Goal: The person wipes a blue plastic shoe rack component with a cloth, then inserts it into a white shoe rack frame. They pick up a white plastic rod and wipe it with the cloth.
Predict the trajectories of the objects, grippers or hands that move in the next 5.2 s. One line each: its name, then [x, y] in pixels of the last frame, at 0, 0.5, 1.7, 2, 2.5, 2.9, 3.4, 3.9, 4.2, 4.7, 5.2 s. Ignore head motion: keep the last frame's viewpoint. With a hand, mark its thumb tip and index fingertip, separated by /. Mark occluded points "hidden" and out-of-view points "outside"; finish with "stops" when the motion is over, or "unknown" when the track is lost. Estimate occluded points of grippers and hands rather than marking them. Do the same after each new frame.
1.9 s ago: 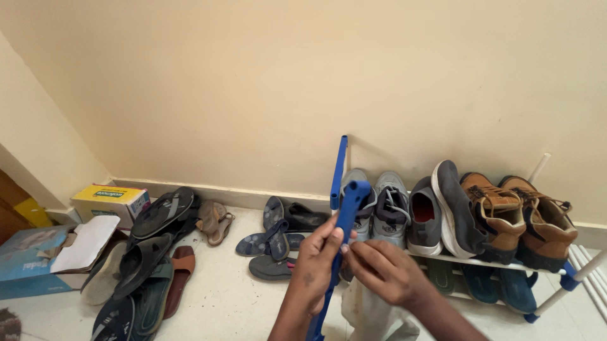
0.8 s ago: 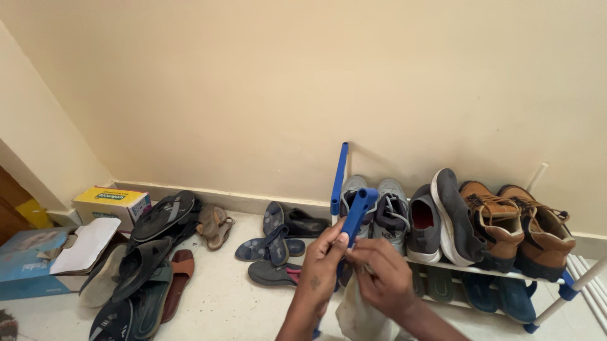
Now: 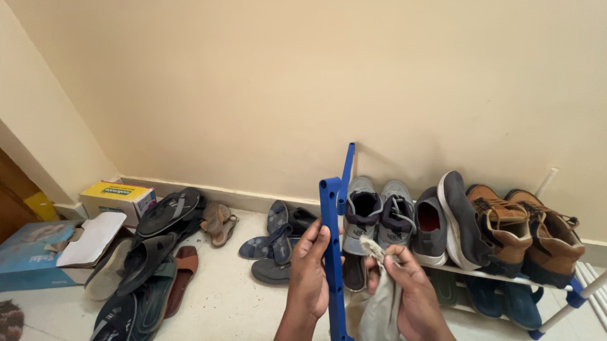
blue plastic rack side bar: [333, 258] [335, 257] [343, 224] [343, 221] [355, 228] [361, 242] [354, 226] [356, 242] [351, 231] [366, 231] [340, 219]
off-white cloth: [379, 305] [363, 312] [372, 316] [362, 318] [362, 316] [376, 325] [360, 312] [375, 321] [368, 312] [373, 309] [388, 308]
left hand: [325, 227]/[334, 216] [320, 222]/[325, 214] [333, 233]/[350, 229] [335, 230]/[350, 229] [349, 241]/[356, 232] [353, 244]/[365, 257] [350, 237]/[355, 225] [351, 242]/[361, 255] [349, 240]/[351, 228] [356, 241]/[362, 232] [333, 226]/[347, 235]
right hand: [390, 258]/[385, 254] [342, 309]/[343, 277] [356, 254]/[354, 245] [350, 265]/[353, 249] [362, 258]/[368, 250] [361, 287]/[358, 272] [360, 260]/[358, 253] [363, 274]/[362, 268] [365, 258]/[362, 248] [366, 256]/[362, 258] [399, 258]/[374, 256]

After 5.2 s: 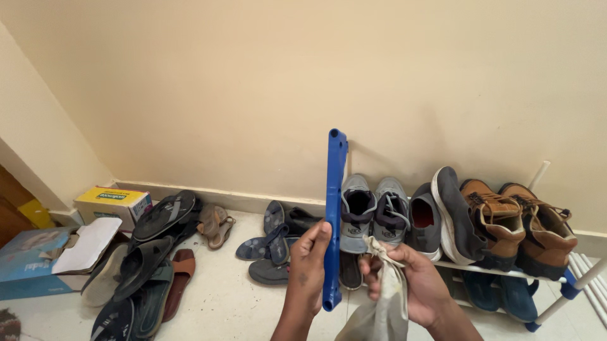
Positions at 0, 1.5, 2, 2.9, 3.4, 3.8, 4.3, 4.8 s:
blue plastic rack side bar: [333, 218] [323, 210] [334, 206] [341, 205] [339, 197] [340, 197] [336, 201] [313, 195]
off-white cloth: [382, 305] [351, 328] [354, 325] [341, 325] [346, 318] [334, 324] [345, 317] [368, 303]
left hand: [326, 225]/[341, 233] [314, 210]/[333, 224] [326, 207]/[342, 213] [332, 205]/[348, 225] [330, 202]/[345, 223] [330, 201]/[344, 227] [327, 203]/[344, 223] [305, 195]/[324, 215]
right hand: [392, 255]/[367, 253] [342, 286]/[337, 278] [346, 287]/[348, 273] [347, 289]/[349, 294] [342, 272]/[360, 248] [335, 283]/[351, 288] [341, 274]/[355, 260] [387, 256]/[373, 238]

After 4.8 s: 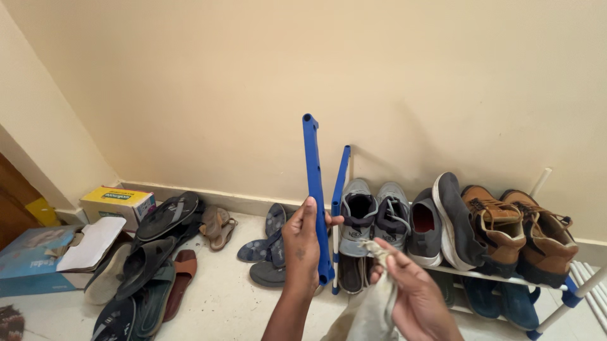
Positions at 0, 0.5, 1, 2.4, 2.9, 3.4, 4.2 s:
blue plastic rack side bar: [317, 199] [315, 198] [305, 195] [324, 183] [334, 194] [364, 214] [394, 241]
off-white cloth: [370, 308] [375, 304] [333, 318] [352, 309] [369, 294] [377, 268] [407, 248]
left hand: [309, 199]/[327, 218] [307, 198]/[326, 206] [297, 195]/[315, 204] [326, 195]/[327, 178] [330, 209]/[339, 191] [358, 231]/[361, 208] [384, 263]/[377, 240]
right hand: [390, 261]/[376, 243] [390, 264]/[386, 253] [338, 290]/[336, 286] [359, 281]/[359, 267] [392, 260]/[397, 248] [377, 218]/[386, 205] [468, 172]/[457, 160]

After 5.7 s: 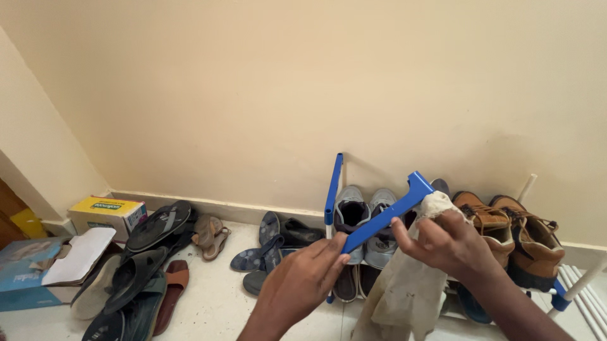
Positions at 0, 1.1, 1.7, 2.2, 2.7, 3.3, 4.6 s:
blue plastic rack side bar: [356, 240] [362, 233] [358, 230] [361, 231] [372, 236] [379, 228] [338, 220]
off-white cloth: [406, 284] [403, 273] [407, 274] [403, 272] [386, 282] [366, 293] [356, 313]
left hand: [346, 257]/[346, 233] [351, 255]/[346, 231] [351, 249]/[360, 236] [346, 243]/[365, 232] [366, 251]/[354, 213] [379, 260]/[345, 211] [317, 188]/[328, 180]
right hand: [427, 224]/[391, 224] [445, 198]/[472, 171] [447, 213]/[475, 169] [435, 204]/[445, 192] [398, 203]/[410, 188] [383, 233]/[377, 212] [377, 272]/[365, 259]

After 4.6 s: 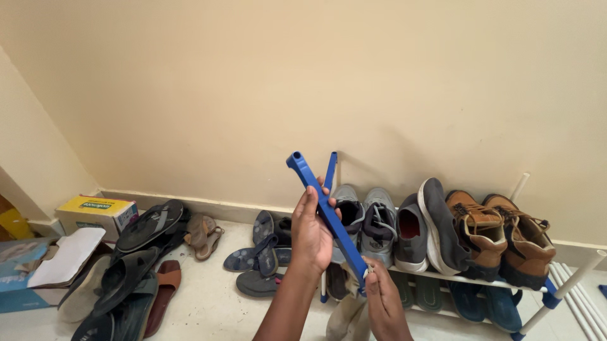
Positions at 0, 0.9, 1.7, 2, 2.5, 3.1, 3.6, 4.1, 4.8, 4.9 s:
blue plastic rack side bar: [331, 220] [397, 216] [542, 197] [552, 204] [559, 204] stops
off-white cloth: [349, 313] [377, 330] hidden hidden hidden hidden hidden hidden hidden hidden
left hand: [309, 188]/[321, 179] [383, 188]/[392, 185] [532, 244]/[513, 205] [542, 254]/[529, 229] [546, 259]/[519, 242] [546, 259]/[534, 211] [542, 264]/[524, 204] [542, 264]/[521, 203] stops
right hand: [371, 272]/[358, 258] [400, 249]/[404, 214] [541, 206]/[543, 188] [552, 214]/[553, 196] [561, 214]/[561, 197] [558, 208]/[560, 195] [560, 211]/[557, 201] [565, 214]/[561, 203] [566, 218]/[563, 208] [558, 216]/[561, 208]

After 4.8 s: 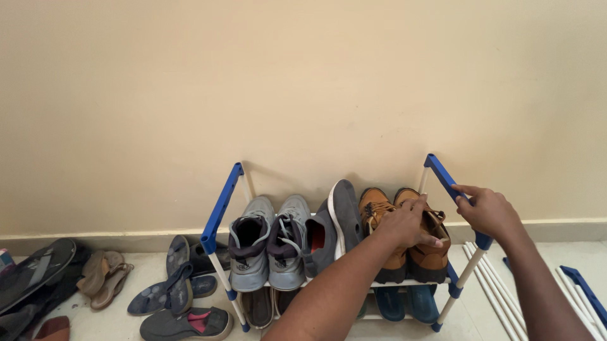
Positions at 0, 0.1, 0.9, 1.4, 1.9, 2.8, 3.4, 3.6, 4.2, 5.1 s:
blue plastic rack side bar: [454, 192] [453, 193] [454, 195] [454, 196] [453, 200] [449, 197] [453, 202] [455, 204] [453, 198] [443, 199]
left hand: [443, 250]/[422, 193] [442, 251]/[422, 193] [441, 250]/[416, 194] [441, 250]/[417, 198] [442, 256]/[417, 195] [434, 253]/[454, 199] [431, 257]/[453, 199] [432, 258]/[451, 199] [439, 257]/[447, 198] [427, 251]/[446, 199]
right hand: [459, 202]/[457, 193] [453, 201]/[455, 193] [421, 160]/[421, 164] [422, 162]/[420, 155] [429, 156]/[419, 163] [425, 156]/[416, 162] [424, 156]/[425, 163] [422, 163]/[426, 161] [438, 183]/[443, 179] [486, 176]/[469, 181]

